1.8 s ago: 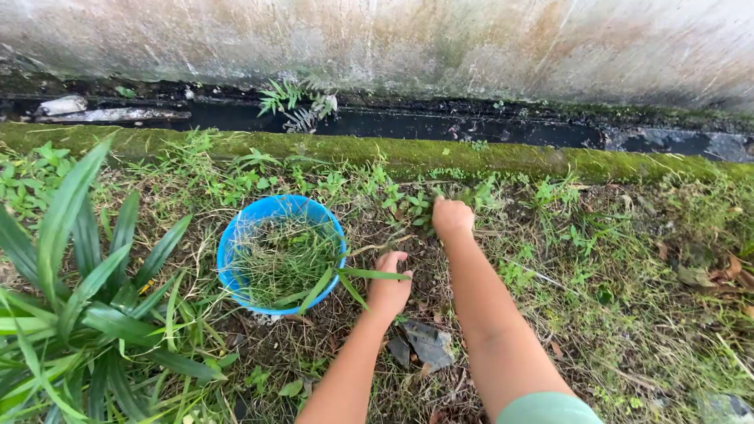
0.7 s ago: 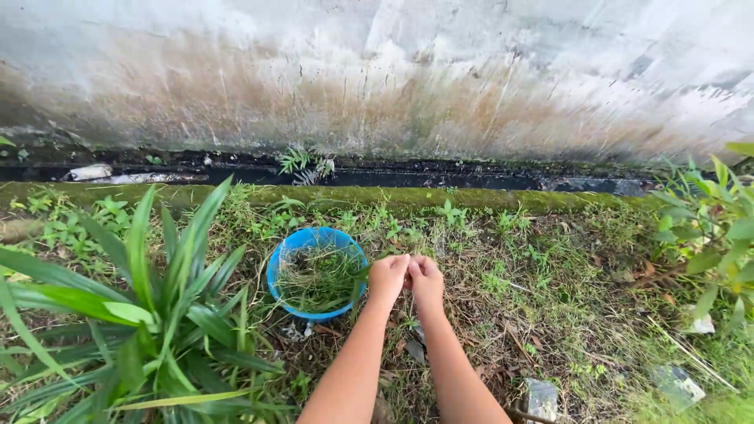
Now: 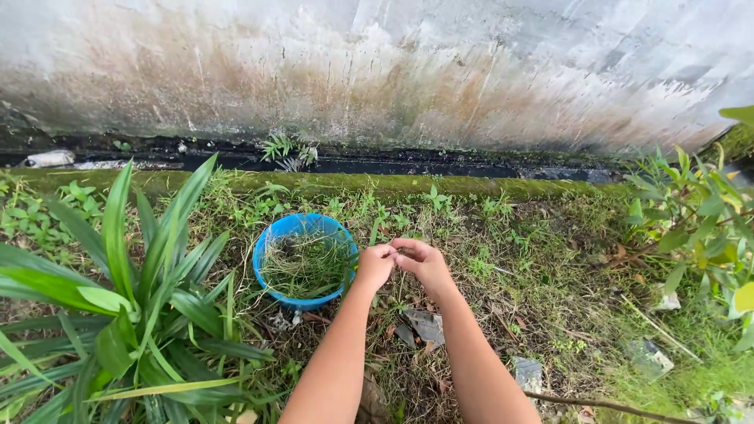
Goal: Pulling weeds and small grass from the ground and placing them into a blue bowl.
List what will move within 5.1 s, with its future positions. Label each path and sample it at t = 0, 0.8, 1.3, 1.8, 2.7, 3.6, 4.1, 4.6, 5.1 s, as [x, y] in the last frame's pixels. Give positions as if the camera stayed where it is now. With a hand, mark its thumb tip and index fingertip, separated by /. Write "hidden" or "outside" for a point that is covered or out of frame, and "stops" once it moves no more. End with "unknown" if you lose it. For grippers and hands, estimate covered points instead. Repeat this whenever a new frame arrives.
long-bladed grass bunch: [360, 261] [380, 260] [335, 250] [347, 264] [346, 268] hidden hidden hidden hidden
small leafy weed: hidden hidden hidden hidden hidden [383, 208] [383, 208] [384, 202] [408, 215]
left hand: [397, 256]/[397, 256] [394, 240]/[403, 238] [322, 223]/[321, 213] [375, 264]/[365, 246] [330, 260]/[340, 243] [362, 230]/[363, 229] [367, 270]/[367, 239] stops
right hand: [398, 256]/[396, 241] [413, 263]/[412, 251] [399, 271]/[397, 263] [394, 269]/[392, 262] [369, 273]/[365, 251] [326, 274]/[322, 262] [389, 222]/[393, 214] [382, 209]/[383, 203] [405, 227]/[398, 220]

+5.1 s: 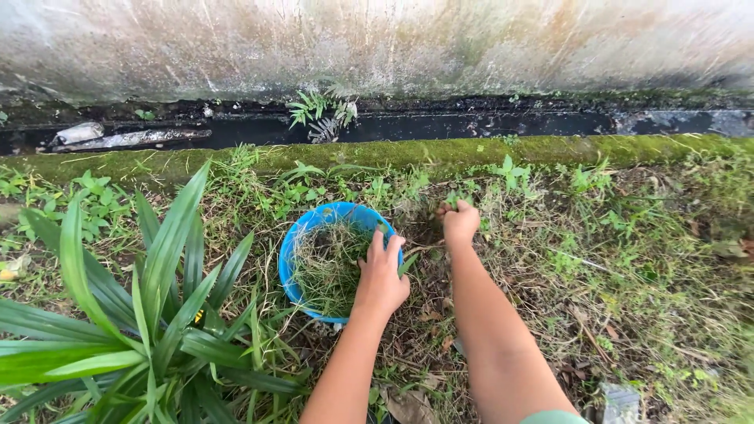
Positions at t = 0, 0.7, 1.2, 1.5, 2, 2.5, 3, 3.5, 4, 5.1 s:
small leafy weed: [454, 200] [443, 226] [380, 236] [363, 239] [350, 258] hidden hidden hidden hidden hidden
small grass tuft: hidden hidden hidden hidden hidden hidden [466, 205] [464, 207] [476, 223] [334, 251]
left hand: [404, 278]/[402, 243] [409, 276]/[397, 249] [360, 252]/[359, 236] [357, 261]/[355, 239] [341, 261]/[323, 241] [421, 274]/[423, 249] [409, 270]/[413, 256] [410, 269]/[416, 255] [414, 271]/[418, 256] [383, 252]/[380, 260]
right hand: [450, 214]/[442, 205] [435, 233]/[431, 237] [374, 243]/[380, 240] [362, 244]/[360, 238] [367, 255]/[363, 225] [440, 232]/[431, 223] [448, 222]/[447, 202] [454, 224]/[458, 221] [469, 246]/[463, 243] [416, 254]/[416, 246]

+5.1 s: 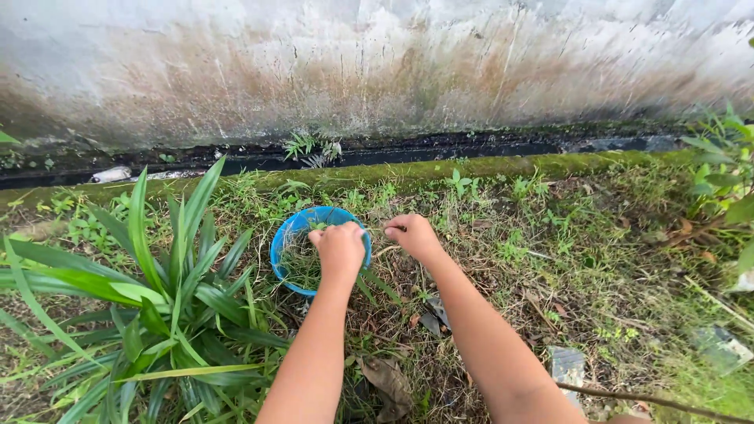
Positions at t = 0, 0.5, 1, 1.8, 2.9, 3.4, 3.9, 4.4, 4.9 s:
thin weed with roots: hidden hidden hidden [445, 208] [453, 220] [395, 200] [341, 220] [327, 231] hidden
left hand: [360, 229]/[358, 237] [304, 238]/[304, 245] [391, 233]/[390, 208] [403, 240]/[398, 220] [398, 240]/[395, 223] [392, 236]/[385, 219] [310, 212]/[321, 206] [305, 232]/[295, 223] [376, 243]/[373, 218]
right hand: [388, 233]/[388, 228] [389, 226]/[384, 223] [433, 218]/[426, 213] [437, 224]/[442, 217] [449, 230]/[446, 232] [397, 182]/[391, 189] [343, 216]/[339, 206] [349, 233]/[331, 212] [379, 216]/[369, 213]

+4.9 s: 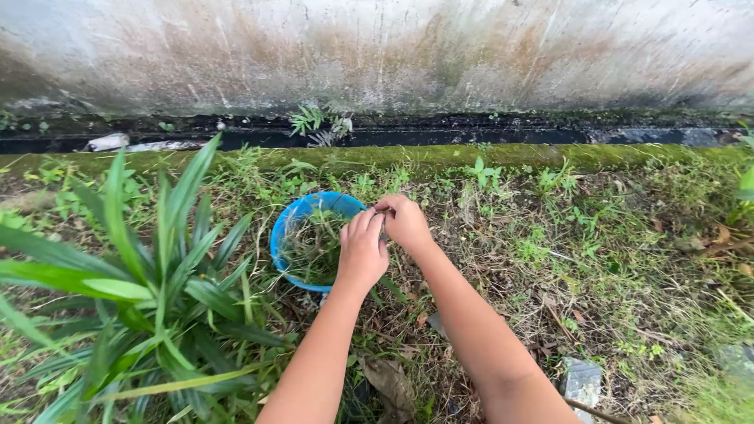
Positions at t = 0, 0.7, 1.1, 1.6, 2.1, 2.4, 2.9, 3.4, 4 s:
broad-leaved weed seedling: [482, 172] [482, 172] [489, 165] [489, 172] [419, 203] [396, 208] [378, 216] [375, 222] [394, 228]
left hand: [383, 241]/[381, 214] [414, 234]/[413, 212] [410, 232]/[411, 212] [407, 232]/[408, 212] [406, 230]/[402, 213] [399, 220]/[383, 204] [377, 209]/[379, 207] [359, 213]/[360, 210] [366, 181]/[371, 181]
right hand: [388, 212]/[378, 207] [446, 205]/[440, 179] [461, 189]/[465, 188] [463, 196]/[469, 193] [422, 198]/[423, 201] [402, 206]/[397, 207] [380, 218]/[382, 214] [369, 227]/[373, 225] [372, 231]/[367, 219]

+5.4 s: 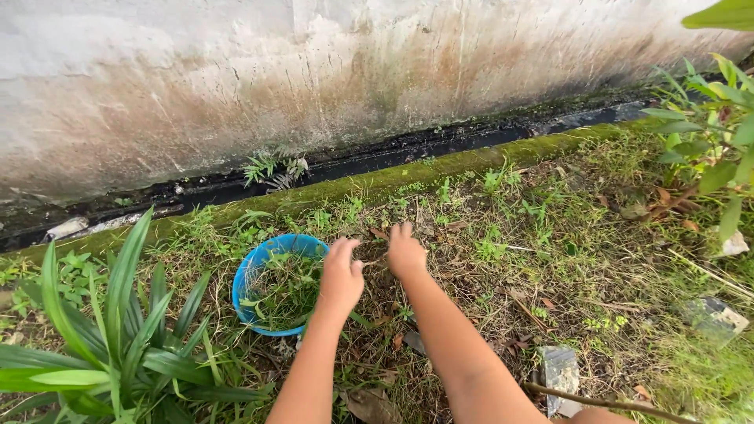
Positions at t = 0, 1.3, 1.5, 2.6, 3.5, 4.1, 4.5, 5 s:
wispy grass strands: hidden [408, 257] [407, 248] [352, 267] [277, 264] hidden hidden hidden
tiny weed clump: hidden hidden hidden hidden hidden [396, 254] [392, 255] [370, 253]
left hand: [360, 262]/[359, 241] [366, 283]/[362, 276] [367, 285]/[362, 279] [359, 269]/[356, 280] [245, 224]/[254, 242] [312, 278]/[292, 232] [365, 262]/[353, 242] [362, 276]/[354, 260]
right hand: [400, 252]/[401, 226] [404, 261]/[407, 265] [406, 249]/[406, 254] [357, 260]/[356, 260] [311, 256]/[304, 252] [393, 261]/[400, 256] [394, 260]/[391, 262] [373, 245]/[372, 246]

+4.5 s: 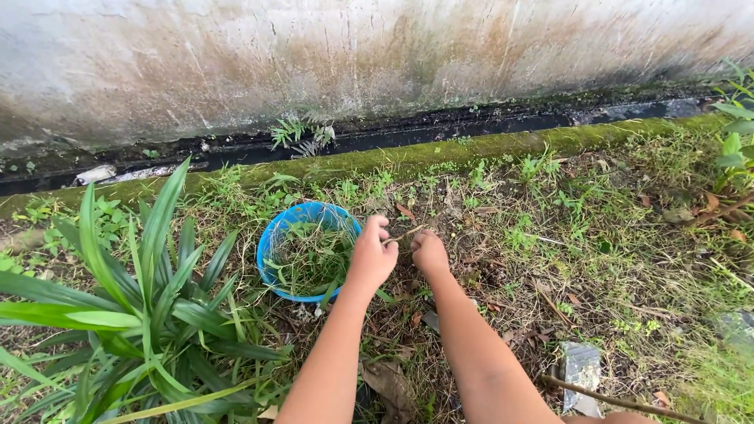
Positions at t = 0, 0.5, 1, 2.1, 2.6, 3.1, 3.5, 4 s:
blue plastic bowl: [310, 251] [310, 251] [310, 251] [310, 251] [289, 269] [294, 264] [327, 225] [375, 225]
tiny weed clump: [417, 240] [396, 235] [340, 230] hidden hidden hidden hidden hidden
left hand: [395, 243]/[385, 222] [389, 257]/[382, 240] [353, 240]/[348, 211] [345, 279]/[336, 272] [303, 297]/[292, 275] [307, 254]/[304, 233] [292, 213]/[282, 197] [293, 237]/[283, 226]
right hand: [419, 245]/[415, 247] [400, 228]/[399, 229] [342, 207]/[338, 218] [366, 234]/[368, 227] [333, 267]/[354, 283] [344, 261]/[349, 263] [374, 234]/[374, 236] [421, 231]/[422, 231]

